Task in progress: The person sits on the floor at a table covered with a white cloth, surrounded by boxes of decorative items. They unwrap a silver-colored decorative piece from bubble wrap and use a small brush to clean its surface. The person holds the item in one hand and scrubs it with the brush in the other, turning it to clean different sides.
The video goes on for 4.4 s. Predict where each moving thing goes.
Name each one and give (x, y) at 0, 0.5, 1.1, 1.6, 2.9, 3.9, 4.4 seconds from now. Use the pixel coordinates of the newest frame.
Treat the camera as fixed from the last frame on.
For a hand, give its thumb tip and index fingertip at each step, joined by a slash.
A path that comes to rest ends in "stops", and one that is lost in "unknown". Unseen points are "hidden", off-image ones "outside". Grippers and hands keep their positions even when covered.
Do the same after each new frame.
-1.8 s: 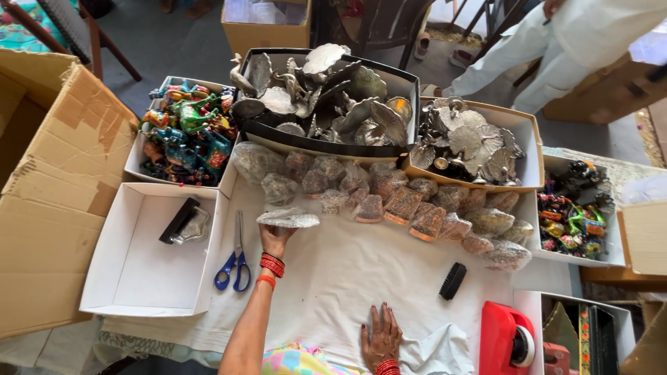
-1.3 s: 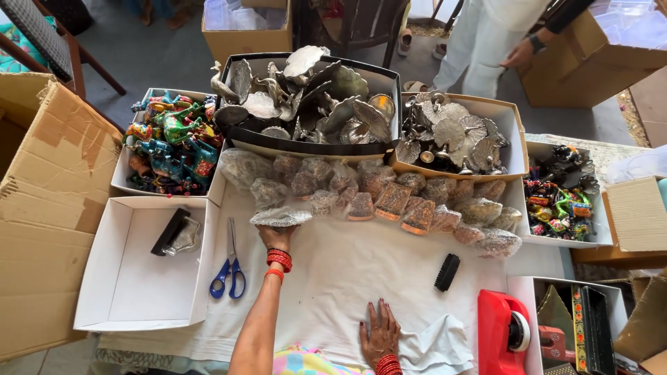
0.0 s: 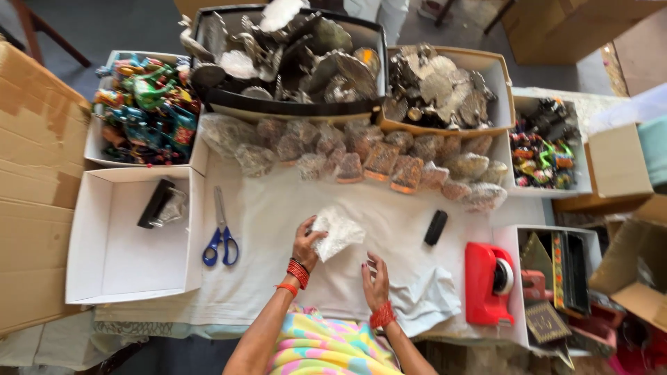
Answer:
bubble-wrapped decorative piece: (336, 232) (343, 246) (343, 250) stops
left hand: (320, 242)/(326, 234) (330, 263)/(333, 254) (333, 270)/(337, 264) (335, 283)/(345, 264) stops
right hand: (365, 265)/(370, 253) (351, 264)/(361, 241) (353, 283)/(350, 262) (363, 283)/(357, 268) (521, 322)/(523, 321) (493, 340)/(492, 339) (407, 282)/(405, 277)

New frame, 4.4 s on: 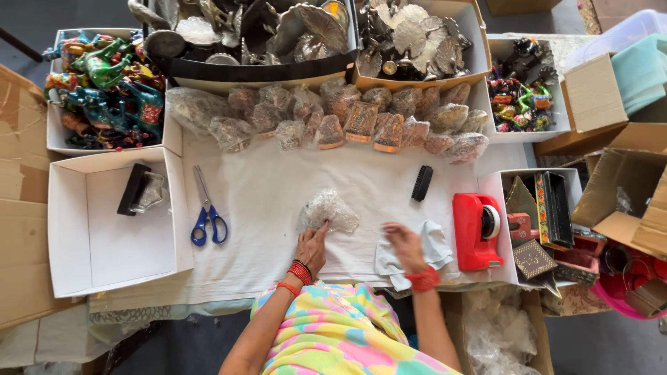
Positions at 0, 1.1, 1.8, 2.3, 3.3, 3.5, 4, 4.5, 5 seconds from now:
left hand: (317, 246)/(326, 223) (315, 231)/(313, 217) (312, 230)/(313, 214) (308, 230)/(315, 215) (311, 234)/(318, 220) (311, 233)/(318, 221) (304, 232)/(313, 221) (314, 222)/(294, 210) (323, 231)/(314, 221)
right hand: (390, 233)/(387, 228) (324, 229)/(327, 215) (325, 225)/(332, 212) (323, 221)/(336, 212) (321, 224)/(337, 218) (323, 227)/(334, 224) (353, 215)/(356, 212) (354, 214)/(356, 209) (363, 221)/(361, 213)

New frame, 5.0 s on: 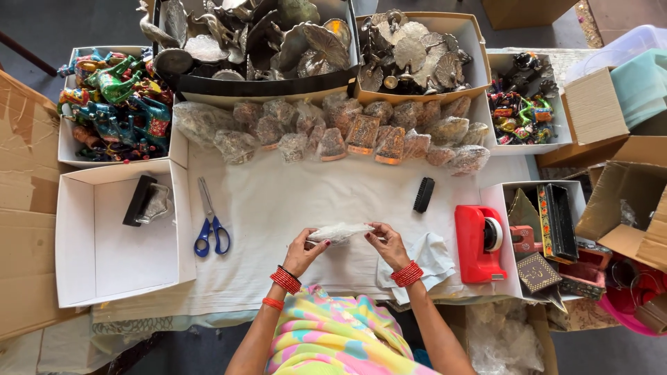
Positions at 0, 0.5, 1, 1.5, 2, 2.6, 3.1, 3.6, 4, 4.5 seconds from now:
bubble-wrapped decorative piece: (340, 232) (349, 244) (337, 240) (207, 185) (174, 171) (166, 181) (145, 153) (145, 157) (149, 165) (49, 223)
left hand: (327, 243)/(319, 233) (319, 248)/(318, 238) (318, 241)/(318, 233) (223, 184)/(217, 176) (197, 173)/(190, 167) (218, 179)/(180, 177) (223, 165)/(178, 178) (221, 169)/(196, 191) (232, 178)/(200, 195) (151, 215)/(149, 204)
right hand: (368, 233)/(366, 225) (354, 251)/(358, 230) stops

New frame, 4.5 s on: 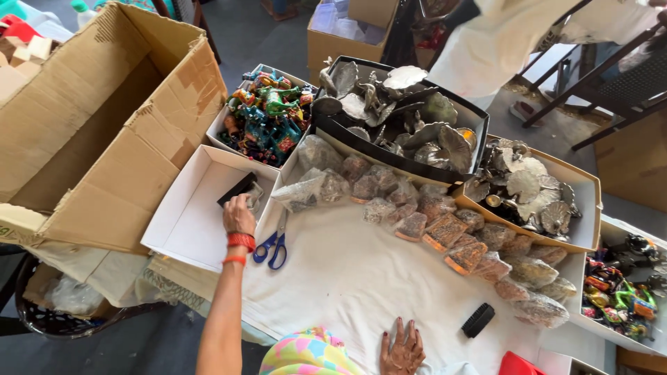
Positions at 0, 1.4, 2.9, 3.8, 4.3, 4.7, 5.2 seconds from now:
silver ornament with black base: (242, 192) (346, 287) (350, 319) (350, 319) (350, 319) (355, 326) (359, 313)
left hand: (245, 207)/(249, 197) (337, 288)/(342, 288) (293, 193)/(295, 191) (290, 199)/(296, 193) (336, 272)/(335, 257) (349, 335)/(364, 304) (366, 309)/(359, 303)
right hand: (386, 334)/(400, 318) (385, 335)/(400, 318) (385, 335)/(399, 319) (386, 335)/(400, 319) (385, 336)/(399, 319) outside/(456, 372) outside

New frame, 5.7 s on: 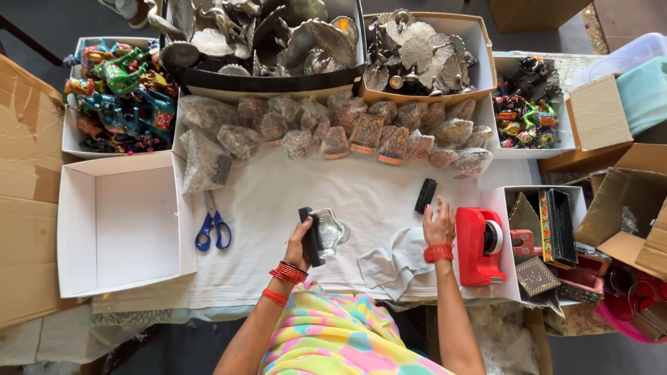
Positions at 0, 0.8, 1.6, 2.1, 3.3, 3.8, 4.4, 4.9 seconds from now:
silver ornament with black base: (321, 235) (335, 215) (337, 208) (338, 212) (337, 216) (337, 218) stops
small black brush: (425, 196) (354, 209) (354, 195) (355, 205) (342, 205) (339, 207) (349, 215) (343, 207)
left hand: (307, 219)/(321, 218) (328, 196)/(336, 189) (322, 189)/(346, 187) (324, 194)/(349, 189) (325, 200)/(345, 195) (326, 203)/(348, 198) (317, 202)/(344, 199) (318, 201)/(337, 199)
right hand: (429, 208)/(434, 204) (361, 227)/(371, 200) (357, 214)/(364, 191) (360, 220)/(366, 197) (353, 220)/(354, 198) (352, 219)/(351, 198) (354, 229)/(357, 208) (355, 222)/(352, 200)

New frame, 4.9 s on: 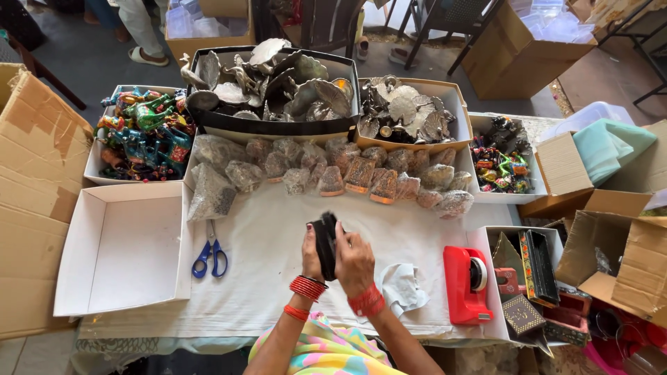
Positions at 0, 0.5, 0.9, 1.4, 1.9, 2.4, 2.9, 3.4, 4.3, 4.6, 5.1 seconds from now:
silver ornament with black base: (322, 248) (321, 243) (322, 244) (322, 243) (318, 243) (324, 248) (322, 246) (316, 250) (306, 247) (311, 251) (315, 249)
small black brush: (330, 228) (332, 233) (340, 226) (340, 228) (338, 226) (342, 217) (343, 224) (336, 245) (325, 256) (334, 227) (343, 225)
left hand: (309, 227)/(326, 226) (306, 223)/(318, 224) (324, 226)/(320, 221) (327, 226)/(319, 221) (321, 224)/(312, 220) (330, 231)/(322, 226) (325, 230)/(319, 226) (320, 230)/(313, 229) (306, 227)/(299, 225) (311, 231)/(306, 228) (313, 230)/(308, 227)
right hand: (341, 244)/(339, 223) (337, 253)/(335, 232) (345, 244)/(342, 227) (348, 244)/(344, 228) (346, 241)/(342, 226) (350, 232)/(347, 216) (351, 241)/(347, 225) (343, 262)/(337, 244) (332, 271)/(326, 255) (342, 241)/(341, 225) (352, 238)/(350, 221)

